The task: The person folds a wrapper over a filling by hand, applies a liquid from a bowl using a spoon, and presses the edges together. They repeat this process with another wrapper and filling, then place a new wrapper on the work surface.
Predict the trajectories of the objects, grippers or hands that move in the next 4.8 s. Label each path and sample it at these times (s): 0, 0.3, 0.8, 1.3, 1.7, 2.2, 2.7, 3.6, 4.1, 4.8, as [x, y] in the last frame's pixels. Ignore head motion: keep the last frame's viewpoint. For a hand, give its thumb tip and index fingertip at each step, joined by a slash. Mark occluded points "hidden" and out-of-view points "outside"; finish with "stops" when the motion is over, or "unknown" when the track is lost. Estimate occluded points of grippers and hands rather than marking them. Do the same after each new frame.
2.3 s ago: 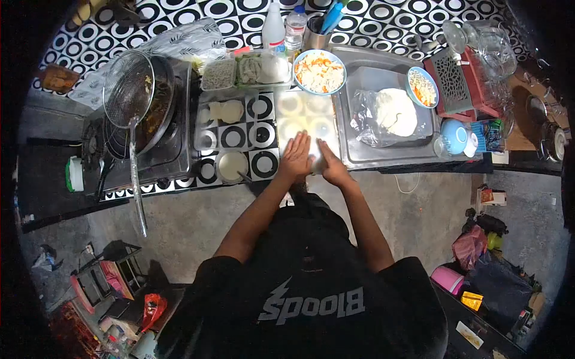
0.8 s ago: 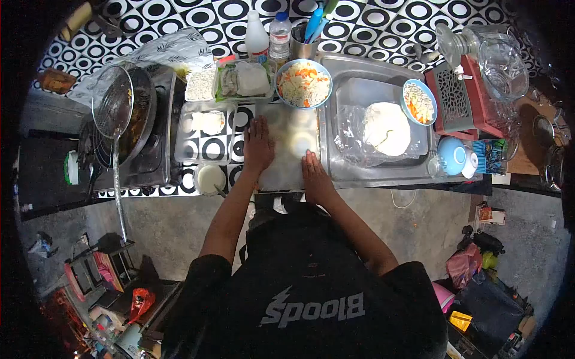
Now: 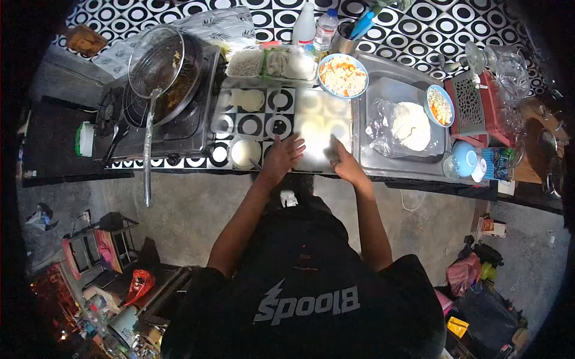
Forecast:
clear plastic bag: [390, 127] [390, 127] [390, 127] [390, 127] [390, 127] [390, 127] [390, 127] [391, 126] [395, 135] [402, 139]
left hand: [276, 134]/[299, 136] [278, 155]/[296, 160] [282, 203]/[285, 185] [334, 197]/[333, 187] [323, 209]/[320, 202] [332, 206]/[327, 202] [350, 197]/[342, 202] [405, 130]/[404, 130] [433, 130]/[429, 132] [422, 133]/[424, 128]
right hand: [333, 162]/[333, 136] [324, 178]/[328, 174] [328, 203]/[333, 202] [364, 211]/[363, 202] [358, 236]/[360, 235] [350, 231]/[349, 227] [361, 207]/[356, 203] [430, 147]/[429, 140] [423, 137]/[422, 123] [442, 133]/[438, 127]

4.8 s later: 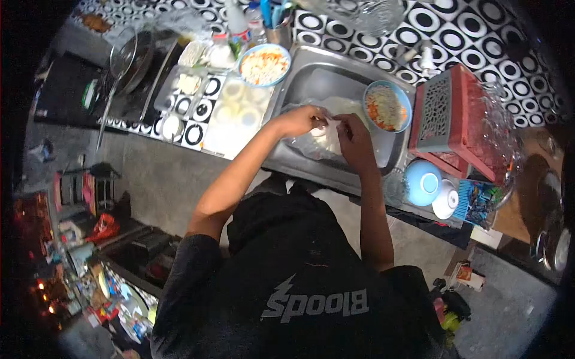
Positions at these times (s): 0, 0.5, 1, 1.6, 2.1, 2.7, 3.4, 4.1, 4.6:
left hand: [322, 126]/[330, 121] [309, 128]/[311, 120] [309, 119]/[309, 116] [309, 121]/[313, 120] [310, 121]/[314, 118] [313, 121]/[313, 120] [321, 116]/[321, 114] [314, 114]/[310, 106] [312, 121]/[314, 121]

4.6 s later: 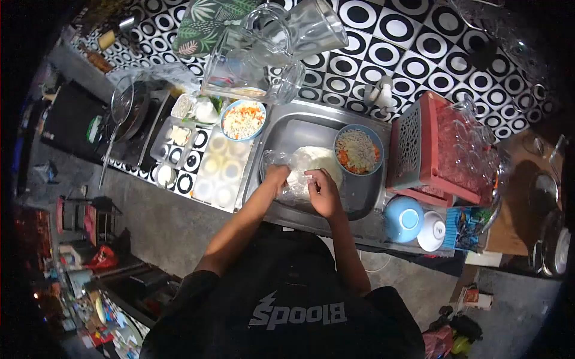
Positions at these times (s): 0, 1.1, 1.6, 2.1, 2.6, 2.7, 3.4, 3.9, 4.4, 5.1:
round white pastry wrapper: hidden [293, 175] [225, 184] [190, 177] [211, 174] [214, 171] [221, 170] stops
clear plastic bag: [293, 178] [293, 179] [273, 173] stops
left hand: [287, 171]/[290, 171] [274, 164]/[267, 164] [212, 175]/[216, 168] [167, 163]/[172, 158] [190, 158]/[192, 152] [190, 156]/[190, 148] [212, 169]/[209, 155] [210, 156]/[208, 150] [211, 166]/[212, 157] [209, 163]/[211, 151]
right hand: [310, 181]/[308, 173] [311, 177]/[309, 171] [287, 176]/[283, 153] [207, 173]/[209, 167] [226, 163]/[231, 157] [231, 164]/[243, 154] [220, 178]/[224, 157] [229, 166]/[236, 155] [228, 185]/[224, 165] [225, 185]/[226, 168]

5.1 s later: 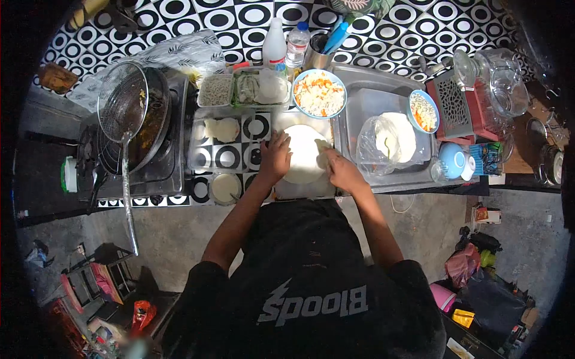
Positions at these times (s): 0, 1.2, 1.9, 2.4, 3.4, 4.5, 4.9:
metal spoon: [234, 197] [234, 197] [234, 197] [234, 198] [235, 191] [302, 176] [304, 177]
left hand: [289, 153]/[287, 137] [266, 249]/[262, 243] [213, 213]/[214, 208] [213, 197]/[208, 185] [206, 201]/[203, 188] [274, 191]/[278, 178] [274, 190]/[279, 174]
right hand: [332, 171]/[325, 151] [317, 255]/[317, 250] [266, 224]/[263, 214] [237, 207]/[238, 196] [257, 194]/[251, 191] [322, 177]/[315, 176] [322, 178]/[315, 178]

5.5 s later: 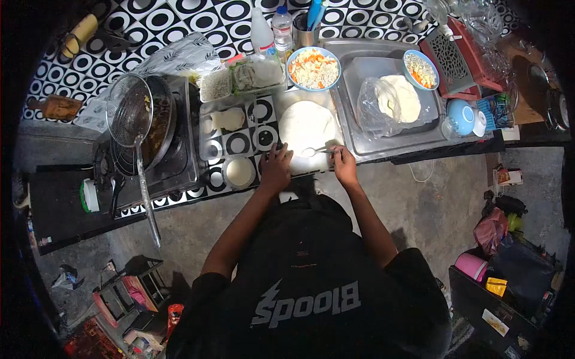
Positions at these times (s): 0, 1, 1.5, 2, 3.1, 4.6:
metal spoon: [318, 152] [331, 147] [327, 145] [311, 144] [331, 146] [331, 140]
right hand: [336, 148]/[330, 149] [349, 142]/[346, 142] [347, 139]/[341, 141] [330, 136]/[323, 139] [346, 142]/[343, 142] [352, 136]/[346, 138]

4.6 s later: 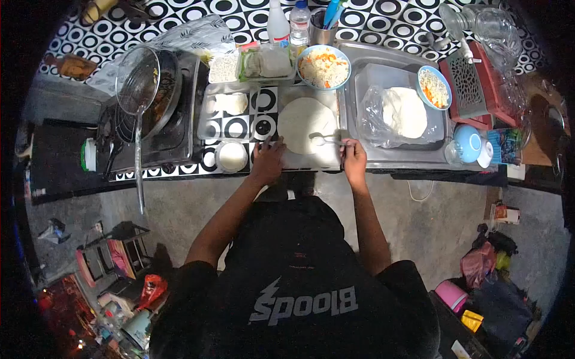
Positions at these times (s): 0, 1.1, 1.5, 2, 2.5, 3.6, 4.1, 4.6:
metal spoon: [327, 141] [306, 151] [330, 145] [334, 148] [325, 148] [323, 145] [318, 155] [309, 158]
right hand: [348, 141]/[342, 141] [323, 158]/[319, 156] [345, 156]/[342, 153] [349, 156]/[345, 153] [344, 154]/[339, 151] [339, 153]/[335, 149] [326, 169]/[329, 163] [313, 176]/[316, 169]

